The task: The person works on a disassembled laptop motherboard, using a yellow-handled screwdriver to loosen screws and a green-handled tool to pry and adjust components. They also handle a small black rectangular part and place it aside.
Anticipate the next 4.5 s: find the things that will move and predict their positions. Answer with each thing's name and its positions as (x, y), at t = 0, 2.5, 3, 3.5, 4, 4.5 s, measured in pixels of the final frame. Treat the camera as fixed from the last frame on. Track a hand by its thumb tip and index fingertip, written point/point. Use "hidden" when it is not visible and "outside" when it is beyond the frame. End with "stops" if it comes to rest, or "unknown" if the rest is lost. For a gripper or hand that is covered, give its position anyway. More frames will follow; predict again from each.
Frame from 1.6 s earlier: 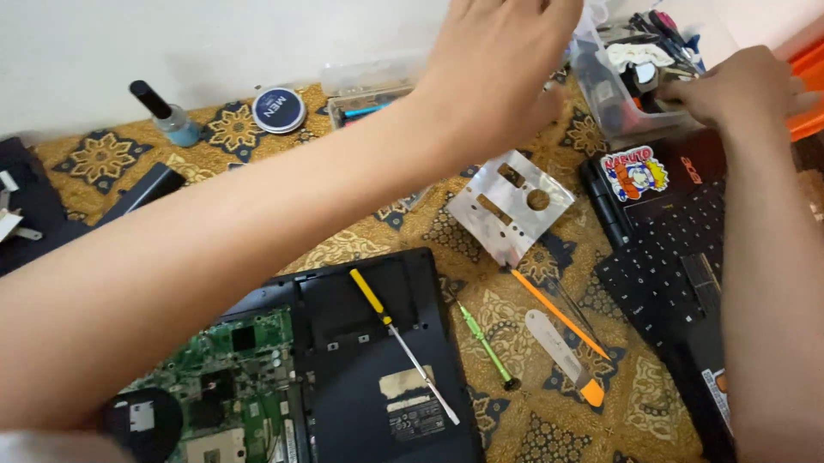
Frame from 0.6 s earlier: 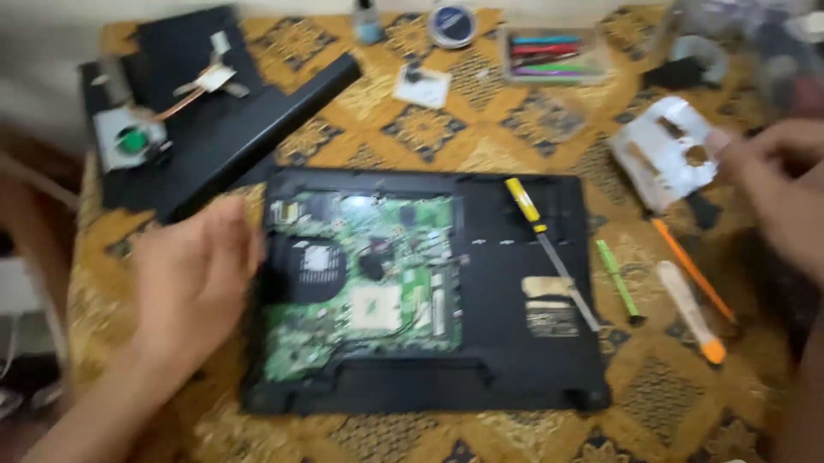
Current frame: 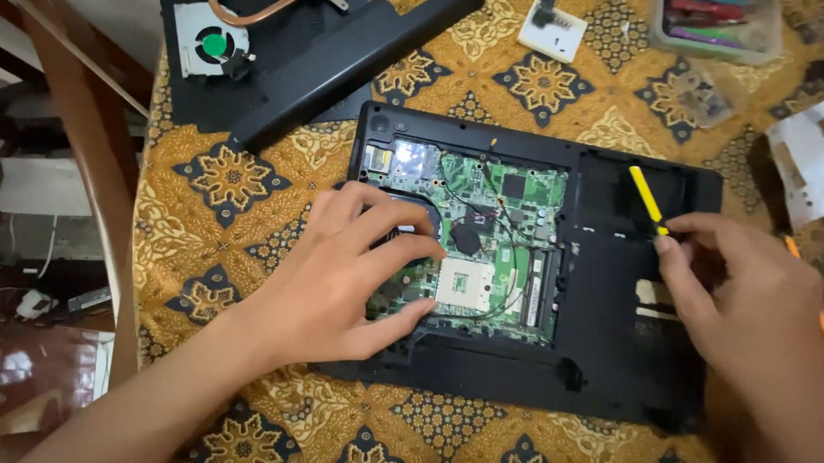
yellow-handled screwdriver: (662, 233) hidden outside outside outside outside
left hand: (432, 303)/(439, 257) (355, 184)/(384, 196) (361, 205)/(389, 198) (359, 203)/(393, 197) (374, 185)/(395, 172) (432, 130)/(444, 100)

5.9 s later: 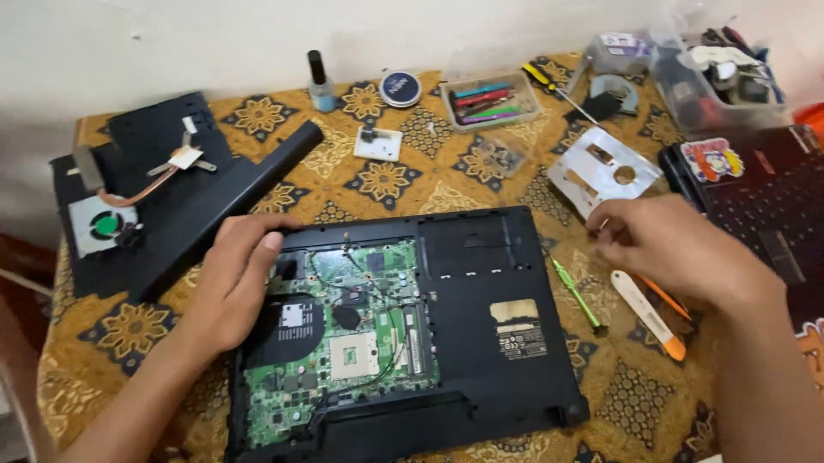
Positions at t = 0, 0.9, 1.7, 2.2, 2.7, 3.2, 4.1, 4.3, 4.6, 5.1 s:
green precision screwdriver: (577, 295) (581, 186) (441, 378) (441, 410) (439, 412) (385, 461) (348, 457) (347, 455) (340, 454) (327, 454)
left hand: (274, 234)/(302, 224) (248, 237)/(292, 234) (240, 240)/(284, 239) (242, 242)/(286, 239) (235, 247)/(281, 243) (234, 251)/(275, 252) (232, 249)/(276, 246) (233, 249)/(273, 248) (230, 249)/(272, 248) (232, 248)/(278, 243)
right hand: (598, 249)/(591, 236) (591, 185)/(561, 175) (447, 349)/(460, 351) (430, 395)/(401, 402) (416, 426)/(388, 406) outside/(366, 445) outside outside outside outside

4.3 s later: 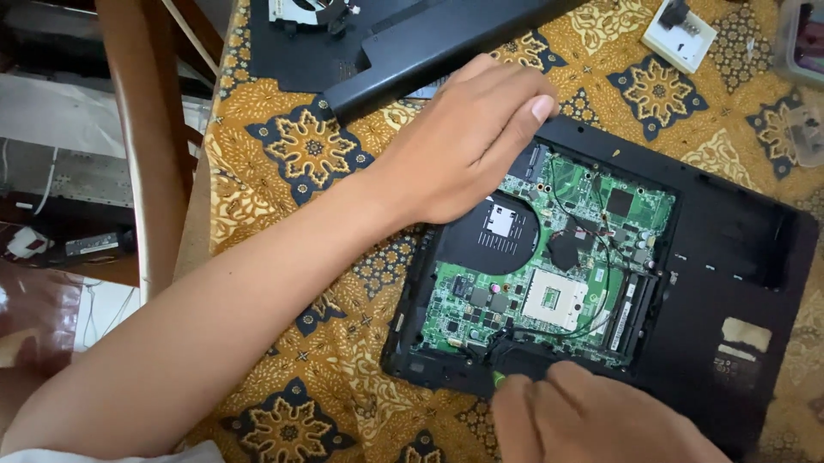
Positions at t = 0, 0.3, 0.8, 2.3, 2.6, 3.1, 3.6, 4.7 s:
green precision screwdriver: (500, 379) (501, 380) (505, 382) (539, 377) (560, 386) (584, 383) (612, 379) outside
left hand: (546, 105)/(547, 122) (546, 103)/(548, 121) (549, 103)/(556, 118) (551, 105)/(554, 121) (550, 108)/(557, 120) (551, 108)/(557, 120) (573, 142)/(571, 132) (704, 26)/(696, 36)
right hand: (470, 442)/(524, 417) (473, 434)/(511, 399) (490, 405)/(540, 455) outside/(533, 383) (608, 426)/(569, 391) outside/(548, 441) (668, 421)/(624, 387) outside

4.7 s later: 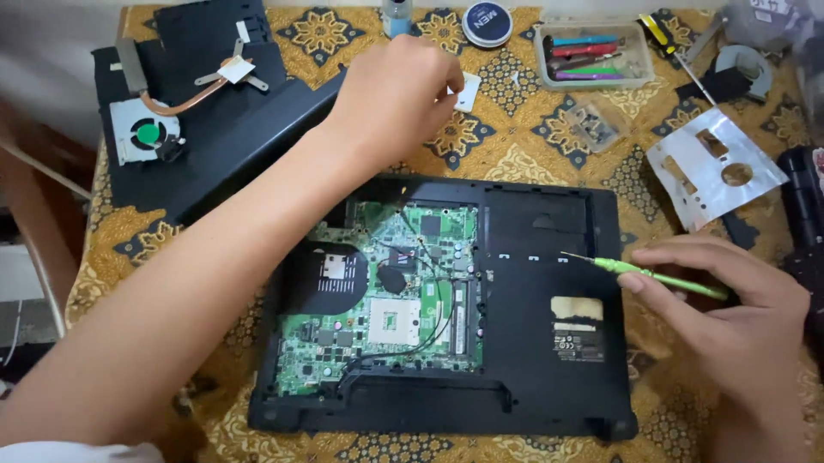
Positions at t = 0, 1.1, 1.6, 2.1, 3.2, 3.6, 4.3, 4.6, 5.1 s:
green precision screwdriver: (657, 277) (695, 280) (506, 288) hidden (416, 244) (335, 282) (324, 294) (294, 321) (235, 341)
left hand: (450, 85)/(453, 91) (529, 82)/(514, 95) (275, 243)/(277, 226) (287, 243)/(296, 223) (288, 223)/(294, 192) (284, 220)/(288, 182) (288, 218)/(290, 178) (284, 219)/(287, 181) (281, 220)/(287, 184)
right hand: (627, 275)/(629, 252) (679, 275)/(701, 257) (482, 289)/(470, 286) (664, 126)/(655, 125) (411, 261)/(395, 224) (358, 283)/(356, 224) (363, 253)/(317, 283) (314, 327)/(274, 313) (231, 360)/(233, 337)

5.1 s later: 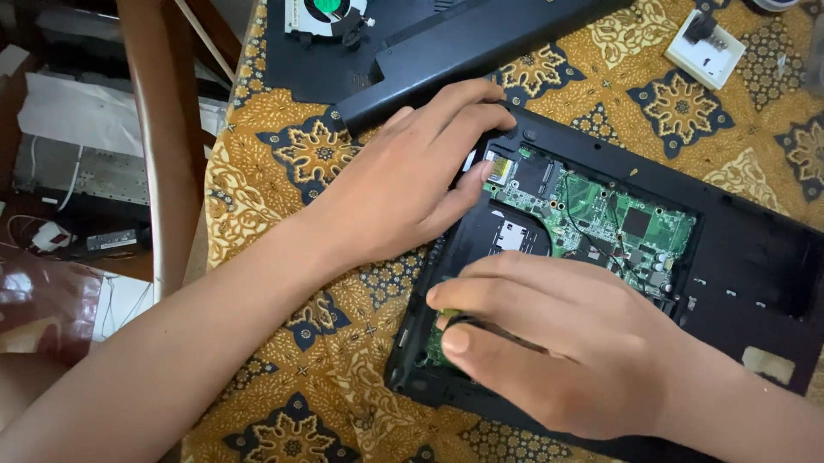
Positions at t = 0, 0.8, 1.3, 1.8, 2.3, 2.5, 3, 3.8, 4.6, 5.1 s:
green precision screwdriver: (451, 314) (446, 362) (436, 417) (493, 384) (542, 355) (522, 298) hidden hidden (740, 154) (584, 112)
left hand: (488, 166)/(507, 120) (492, 167)/(513, 124) (492, 167)/(511, 125) (489, 167)/(510, 124) (489, 167)/(510, 123) (482, 162)/(506, 123) (429, 152)/(499, 116) (416, 171)/(496, 114) (419, 156)/(495, 111) (408, 160)/(491, 116)
right hand: (459, 342)/(436, 303) (445, 391)/(421, 366) (419, 423)/(450, 420) (466, 381)/(421, 398) (501, 367)/(481, 370) (501, 319)/(488, 294) (481, 323)/(485, 338) (488, 323)/(488, 323) (692, 156)/(757, 170) (551, 139)/(569, 89)

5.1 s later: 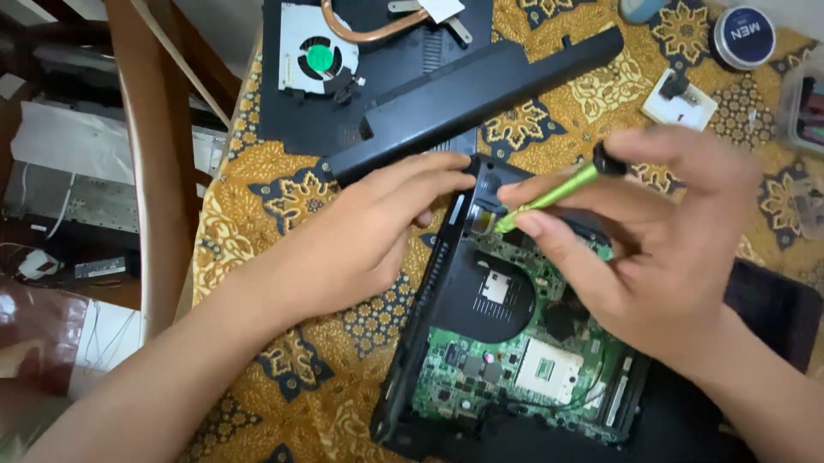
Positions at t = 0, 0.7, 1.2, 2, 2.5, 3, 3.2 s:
green precision screwdriver: (556, 193) (499, 219) (512, 224) (535, 112) (646, 128) outside outside
black laptop with exposed motherboard: (592, 341) (592, 326) (589, 335) (596, 333) (597, 333) (613, 350) (629, 360)
left hand: (393, 219)/(472, 180) (395, 225)/(465, 184) (429, 232)/(463, 179) (466, 261)/(444, 218) (462, 258)/(447, 218) (468, 256)/(456, 214) (471, 254)/(460, 215)
right hand: (527, 214)/(542, 172) (484, 248)/(504, 196) (522, 247)/(504, 256) (550, 130)/(549, 80) (637, 153)/(694, 111) outside (823, 372)/outside

